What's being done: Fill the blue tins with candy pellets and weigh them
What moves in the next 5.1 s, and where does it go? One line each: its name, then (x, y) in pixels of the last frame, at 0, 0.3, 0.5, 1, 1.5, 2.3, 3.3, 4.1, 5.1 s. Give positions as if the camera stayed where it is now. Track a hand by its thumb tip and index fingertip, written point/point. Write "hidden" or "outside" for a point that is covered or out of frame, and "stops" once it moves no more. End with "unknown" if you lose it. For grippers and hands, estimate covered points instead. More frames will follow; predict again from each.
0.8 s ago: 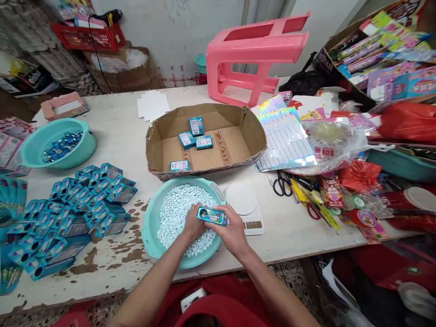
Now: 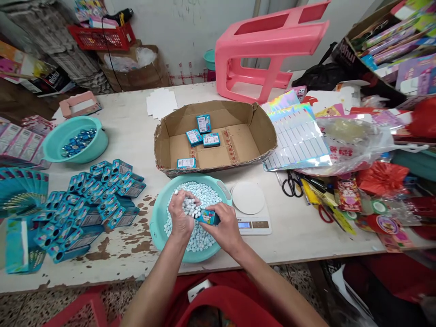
blue candy tin: (208, 217) (206, 219) (205, 217) (209, 222) (221, 225) (254, 194) (252, 199) stops
blue candy tin: (186, 163) (186, 163) (186, 163) (186, 163) (186, 163) (187, 162) (208, 231) (224, 265) (196, 226)
left hand: (184, 190)/(188, 197) (184, 190)/(188, 199) (186, 190)/(188, 199) (187, 195)/(190, 201) (182, 201)/(179, 193) (192, 160)/(189, 157) (197, 245)/(204, 227) (207, 218)/(204, 214) (178, 201)/(179, 209)
right hand: (204, 221)/(206, 211) (202, 222)/(204, 212) (201, 222)/(203, 211) (205, 229)/(209, 217) (220, 232)/(225, 216) (255, 196)/(262, 190) (214, 246)/(221, 227) (228, 264)/(231, 250) (190, 232)/(195, 221)

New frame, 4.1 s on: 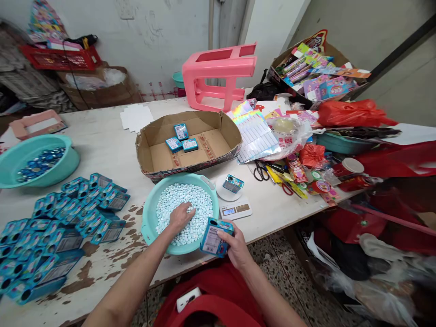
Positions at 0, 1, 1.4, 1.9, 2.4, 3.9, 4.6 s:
blue candy tin: (217, 238) (189, 213) (189, 211) (187, 214) (188, 212) (192, 215) (190, 207)
left hand: (197, 210)/(193, 208) (170, 189)/(172, 198) (174, 188)/(176, 196) (169, 190)/(174, 198) (168, 187)/(174, 194) (163, 188)/(172, 195) (172, 183)/(175, 191)
right hand: (219, 231)/(220, 224) (183, 217)/(187, 208) (184, 216)/(186, 207) (182, 218)/(184, 207) (184, 216)/(186, 205) (188, 217)/(191, 208) (188, 213)/(189, 204)

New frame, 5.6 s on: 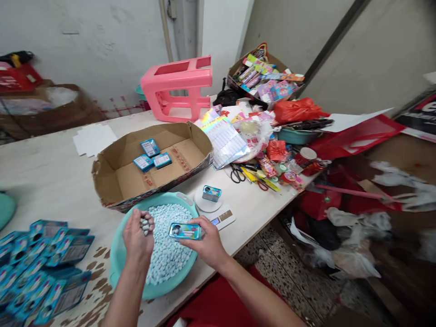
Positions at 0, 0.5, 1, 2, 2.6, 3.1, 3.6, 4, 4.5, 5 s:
blue candy tin: (212, 193) (212, 193) (212, 193) (182, 228) (212, 198) (211, 195) stops
blue candy tin: (185, 232) (251, 206) stops
blue candy tin: (162, 161) (162, 161) (162, 161) (162, 161) (162, 161) (165, 160) (174, 163) (186, 235) (189, 244) (183, 248)
left hand: (146, 209)/(148, 216) (158, 226)/(157, 229) (159, 222)/(159, 228) (145, 203)/(152, 217) (156, 195)/(152, 195) (168, 164)/(164, 153) (175, 173)/(175, 152) (179, 229)/(183, 221) (183, 232)/(183, 229) (153, 226)/(155, 228)
right hand: (183, 241)/(189, 226) (252, 204)/(259, 202) (220, 200)/(226, 191) (177, 233)/(179, 222) (213, 200)/(217, 194) unknown

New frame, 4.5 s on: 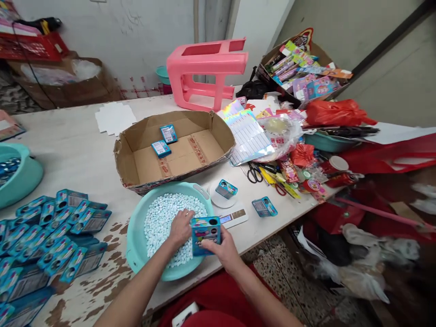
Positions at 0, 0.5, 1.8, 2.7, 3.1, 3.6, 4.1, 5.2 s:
blue candy tin: (226, 189) (226, 189) (226, 189) (226, 189) (226, 189) (226, 189) (226, 189) (103, 229)
blue candy tin: (206, 235) (200, 239) (170, 229) (260, 254) (262, 247) (271, 246) (267, 245) (232, 239)
left hand: (196, 221)/(195, 218) (171, 212)/(172, 213) (173, 217)/(171, 212) (189, 227)/(185, 230) (195, 204)/(191, 209) (225, 182)/(229, 181) (206, 200)/(207, 196) (104, 227)/(95, 224)
right hand: (202, 242)/(204, 226) (199, 243)/(200, 226) (173, 227)/(173, 223) (258, 251)/(261, 244) (262, 240)/(263, 235) (273, 240)/(272, 238) (267, 239)/(269, 236) (231, 238)/(236, 228)

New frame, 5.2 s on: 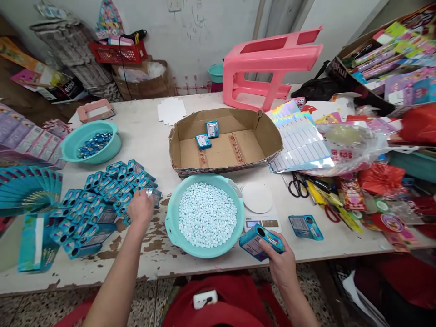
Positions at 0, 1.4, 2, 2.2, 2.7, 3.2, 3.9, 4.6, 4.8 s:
blue candy tin: (262, 243) (211, 220) (212, 218) (212, 217) (214, 215) (232, 213) (215, 217) stops
left hand: (155, 193)/(149, 190) (193, 193)/(194, 198) (196, 192)/(197, 202) (199, 191)/(200, 202) (202, 190)/(207, 195) (215, 217)/(206, 213) (202, 192)/(200, 193) (203, 189)/(199, 185) (202, 189)/(198, 185)
right hand: (261, 241)/(267, 233) (207, 226)/(210, 217) (206, 225)/(209, 215) (207, 223)/(210, 213) (209, 221)/(213, 210) (227, 217)/(233, 207) (211, 219)/(213, 209) stops

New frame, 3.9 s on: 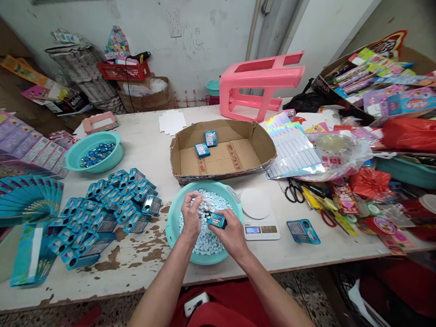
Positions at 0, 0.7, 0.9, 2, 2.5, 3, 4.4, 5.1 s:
blue candy tin: (216, 220) (218, 218) (216, 216) (220, 215) (265, 203) (262, 202) (229, 210) (263, 200)
left hand: (203, 195)/(201, 196) (204, 192)/(200, 189) (203, 192)/(199, 188) (197, 187)/(198, 193) (217, 211)/(213, 204) (214, 215)/(213, 208) (211, 200)/(214, 203) (212, 206)/(211, 205)
right hand: (212, 222)/(214, 212) (213, 222)/(215, 213) (212, 221)/(215, 211) (217, 219)/(222, 210) (262, 205)/(267, 199) (289, 216)/(288, 213) (233, 215)/(230, 204) (264, 205)/(272, 198)

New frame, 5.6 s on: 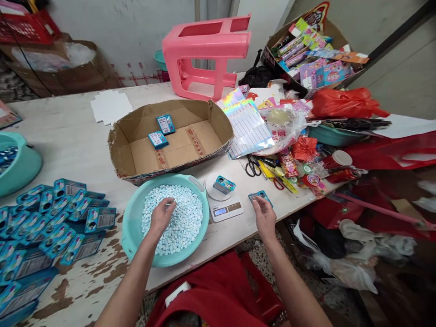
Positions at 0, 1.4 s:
blue candy tin: (224, 185) (173, 225)
left hand: (175, 202)/(175, 201) (159, 235)/(165, 224)
right hand: (255, 202)/(256, 198) (166, 234)/(165, 221)

